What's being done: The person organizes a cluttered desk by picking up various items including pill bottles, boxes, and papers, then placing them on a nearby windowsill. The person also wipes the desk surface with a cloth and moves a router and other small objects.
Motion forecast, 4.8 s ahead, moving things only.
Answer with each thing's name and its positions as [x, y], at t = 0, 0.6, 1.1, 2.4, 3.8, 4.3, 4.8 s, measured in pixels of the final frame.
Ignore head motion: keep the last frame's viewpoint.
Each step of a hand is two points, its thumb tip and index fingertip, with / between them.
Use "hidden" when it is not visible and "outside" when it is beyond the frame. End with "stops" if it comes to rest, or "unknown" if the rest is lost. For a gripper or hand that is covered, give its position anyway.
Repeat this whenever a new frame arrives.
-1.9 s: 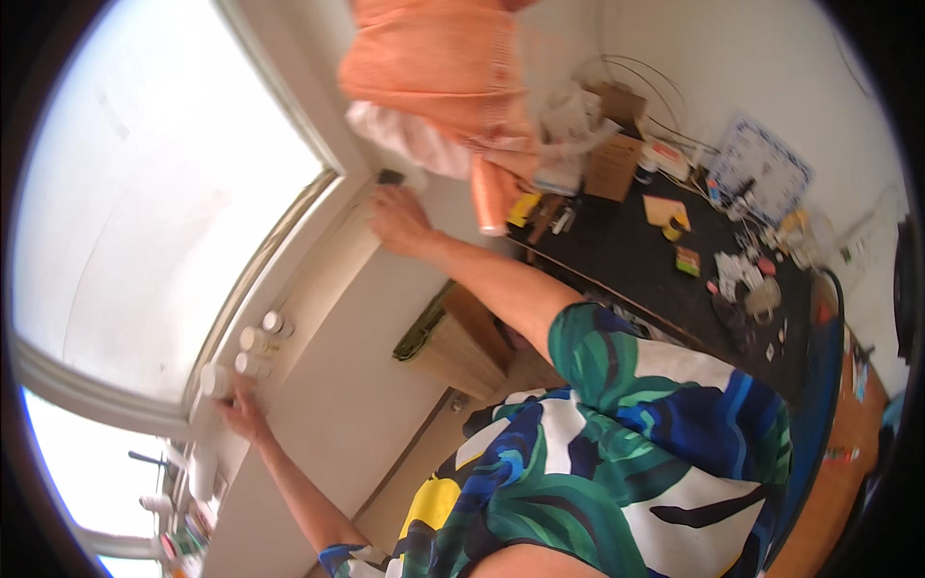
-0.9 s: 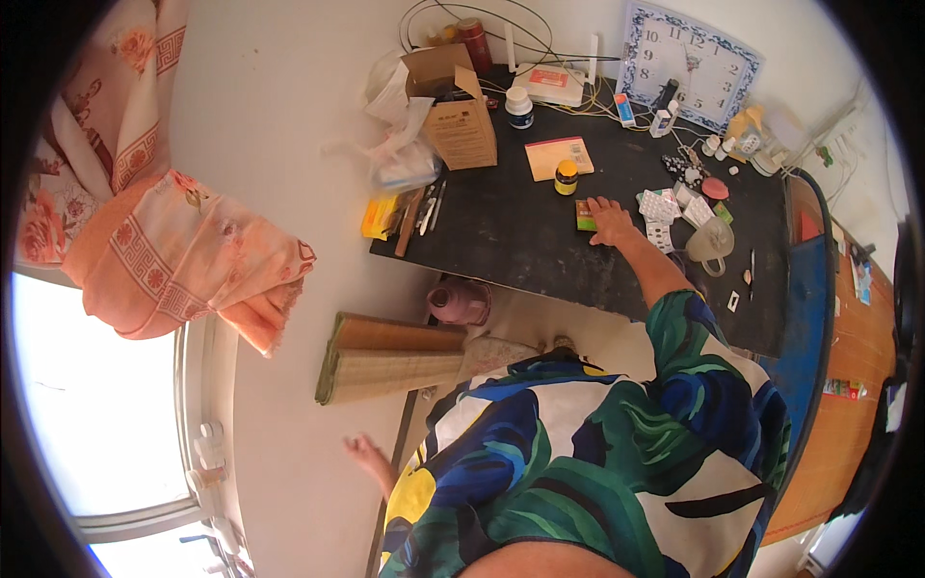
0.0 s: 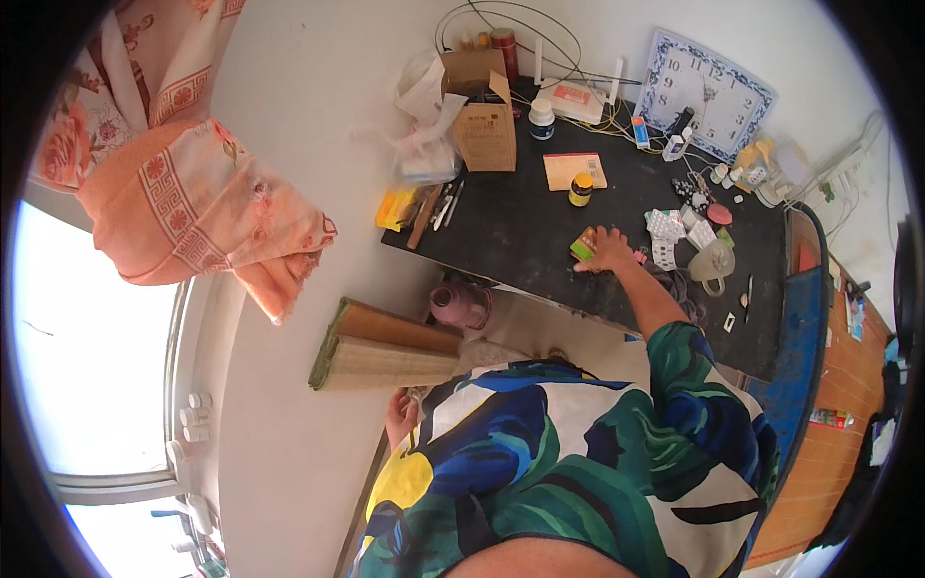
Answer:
green and brown packet: [584, 246] [585, 253] [394, 334] [200, 475] stops
dark bottle with yellow cap and label: [580, 189] [580, 189] [580, 189] [580, 189] [374, 382] [208, 357] [197, 369]
left hand: [412, 401]/[399, 389] [416, 396]/[409, 383] [403, 347]/[390, 330] [217, 469]/[205, 469] [382, 411]/[345, 383] [218, 358]/[206, 362] [215, 355]/[197, 368]
right hand: [580, 267]/[601, 235] [578, 256]/[597, 245] [399, 335]/[398, 315] [504, 326]/[504, 304] [363, 417]/[325, 382] [333, 475]/[292, 452] [300, 442]/[260, 425]

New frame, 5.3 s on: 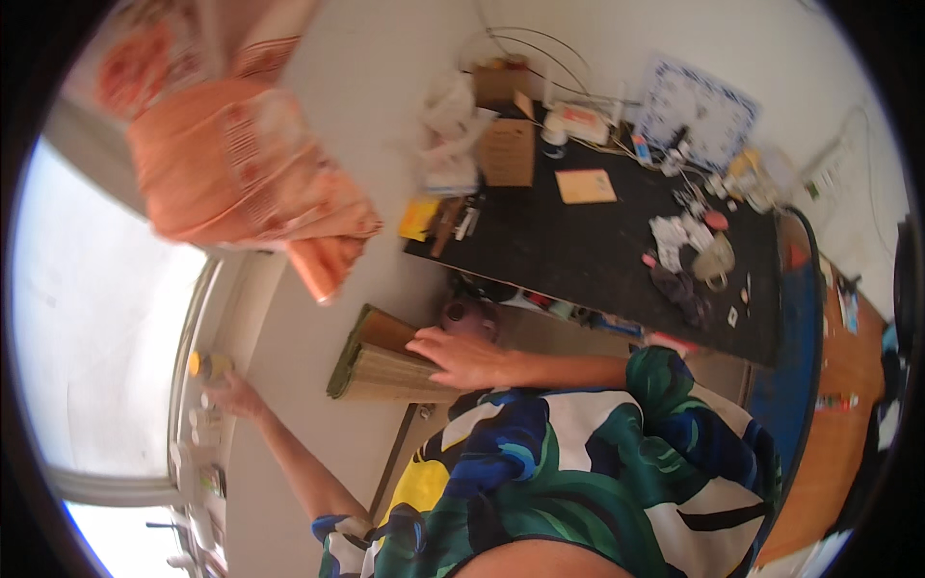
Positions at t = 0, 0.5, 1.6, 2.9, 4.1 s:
dark bottle with yellow cap and label: [210, 367] [202, 388] [207, 379] stops
pink binder clip: [649, 260] [649, 260] [634, 260] [213, 344] [231, 344]
left hand: [221, 373]/[198, 385] [218, 398]/[196, 411] [520, 325]/[514, 304] [221, 336]/[219, 336] [294, 379]/[273, 367]
right hand: [432, 382]/[411, 351] [599, 320]/[607, 294] [626, 267]/[634, 248] [480, 351]/[472, 337] [491, 99]/[507, 89]

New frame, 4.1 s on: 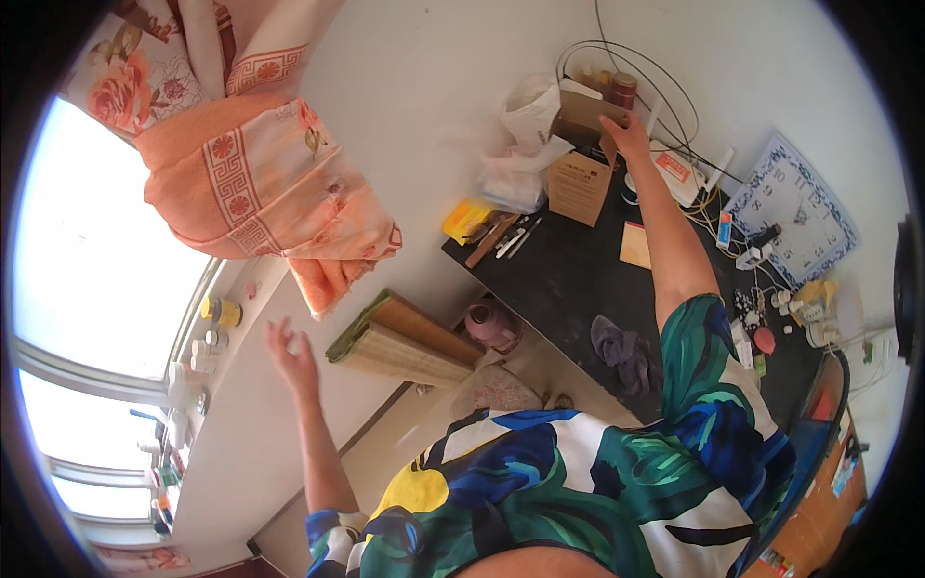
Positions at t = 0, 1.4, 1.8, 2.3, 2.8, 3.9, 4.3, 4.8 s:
open cardboard box: [582, 162] [495, 397] [428, 480] [381, 510] [405, 457] [417, 395] stops
translucent plastic bag with contents: [512, 178] [512, 178] [512, 178] [512, 178] [512, 178] [512, 178] [510, 184] [491, 212]
left hand: [298, 339]/[283, 322] [488, 453]/[445, 397] [428, 510]/[387, 464] [384, 532]/[363, 509] [392, 470]/[399, 477] [409, 426]/[409, 429] [450, 472]/[452, 470] [430, 423]/[420, 412]
right hand: [595, 120]/[619, 113] [489, 368]/[487, 363] [416, 464]/[418, 456] [359, 503]/[361, 496] [385, 448]/[387, 441] [584, 366]/[583, 348] [538, 200]/[545, 156] [528, 211]/[517, 195]

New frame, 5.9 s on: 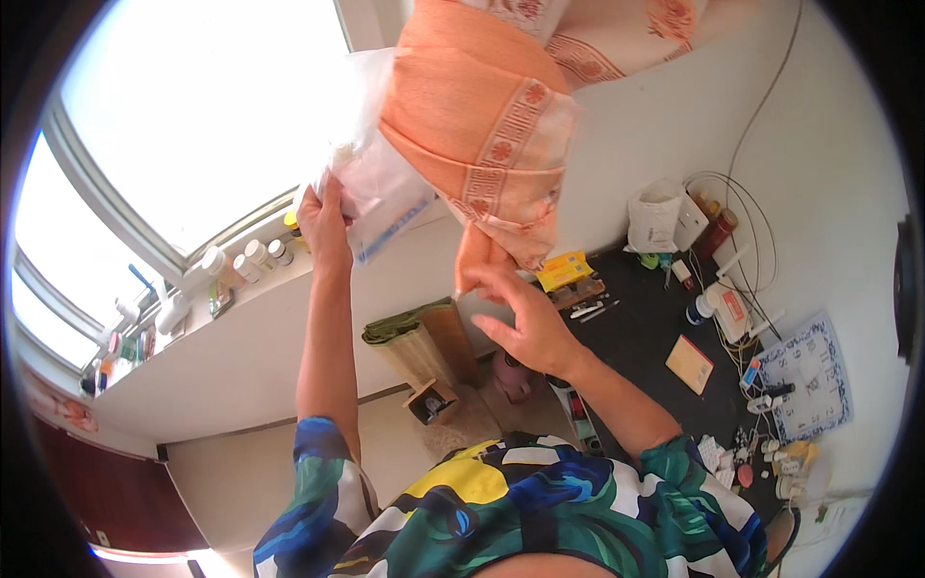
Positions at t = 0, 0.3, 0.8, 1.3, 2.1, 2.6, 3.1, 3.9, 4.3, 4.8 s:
translucent plastic bag with contents: [373, 181] [390, 188] [386, 194] [384, 196] [375, 206] stops
yellow packet: [562, 270] [562, 270] [562, 270] [562, 270] [562, 270] [562, 270] [561, 271] [565, 292] [258, 390] [199, 322]
left hand: [326, 179]/[336, 187] [370, 182]/[362, 186] [404, 236]/[366, 193] [392, 238]/[388, 204] [383, 245]/[392, 214] [490, 339]/[495, 310] [531, 270]/[524, 276] [541, 291]/[537, 289] [255, 406]/[255, 394] [195, 336]/[199, 338]
right hand: [479, 323]/[473, 276] [562, 400]/[565, 383] [549, 387]/[549, 372] [541, 389]/[540, 376] [576, 390]/[579, 380] [582, 403]/[585, 393] [602, 448]/[603, 440] [595, 418]/[595, 411] [551, 411]/[549, 403] [565, 423]/[562, 414]

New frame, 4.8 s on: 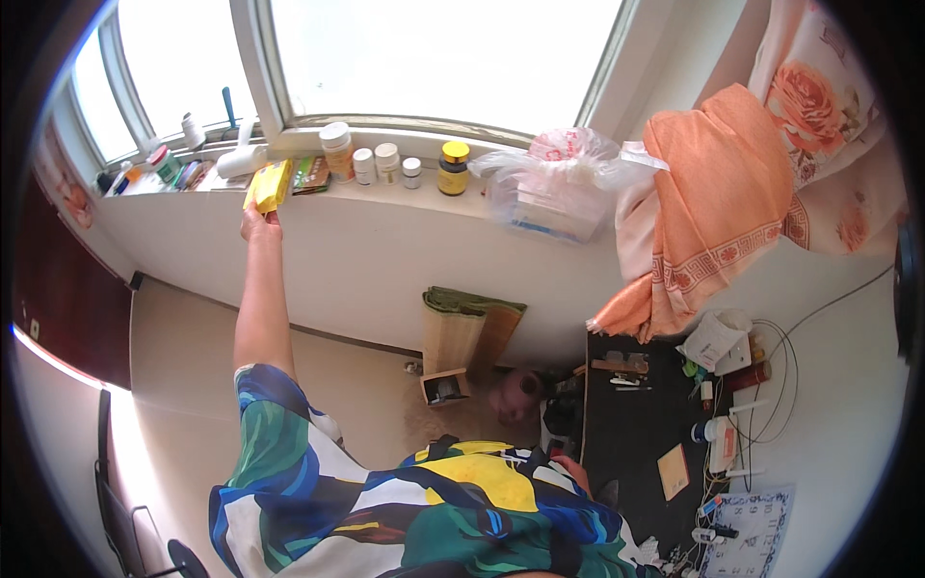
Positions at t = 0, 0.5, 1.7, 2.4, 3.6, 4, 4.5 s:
left hand: [249, 197]/[251, 202] [260, 195]/[264, 198] [274, 190]/[276, 197] [449, 420]/[443, 415] [557, 436]/[573, 423] stops
right hand: [550, 467]/[550, 459] [545, 479]/[545, 469] [528, 474]/[532, 467] [565, 473]/[568, 469] [587, 479]/[578, 479] [587, 478]/[578, 480] [638, 474]/[626, 473]

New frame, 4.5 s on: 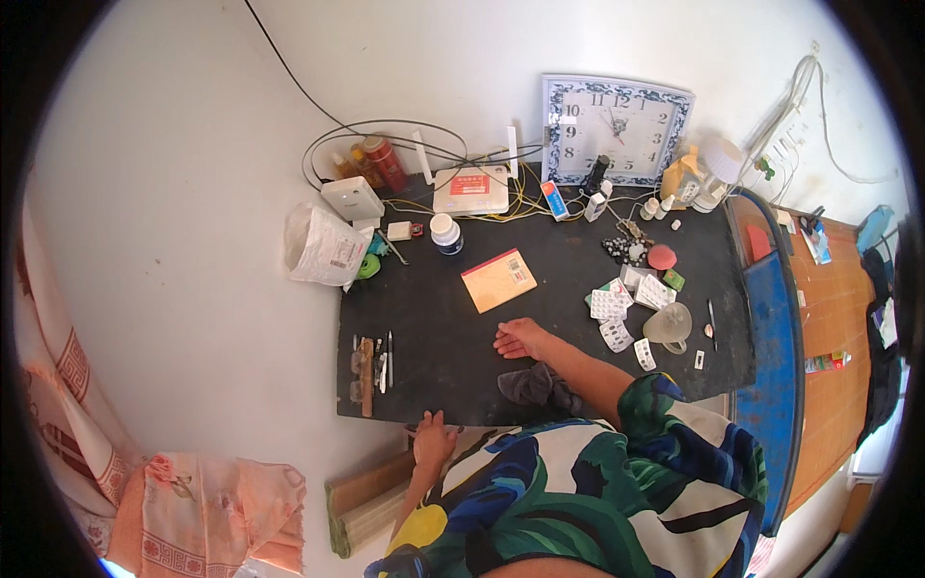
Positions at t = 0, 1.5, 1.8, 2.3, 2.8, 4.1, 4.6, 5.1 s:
pale orange notebook with red spine: [499, 280] [493, 282] [497, 282] [489, 302] [644, 406] [797, 387] [775, 397] [811, 397]
left hand: [453, 432]/[437, 411] [412, 403]/[375, 377] [457, 461]/[422, 438] [466, 464]/[439, 443] [568, 459]/[578, 426] [693, 412]/[687, 397] [685, 410]/[677, 395] [677, 412]/[669, 397]
right hand: [499, 324]/[498, 336] [510, 290]/[507, 270] [520, 290]/[507, 252] [510, 301]/[511, 298] [663, 421]/[651, 403] [797, 401]/[794, 399] [784, 407]/[790, 413] [812, 337]/[818, 325]

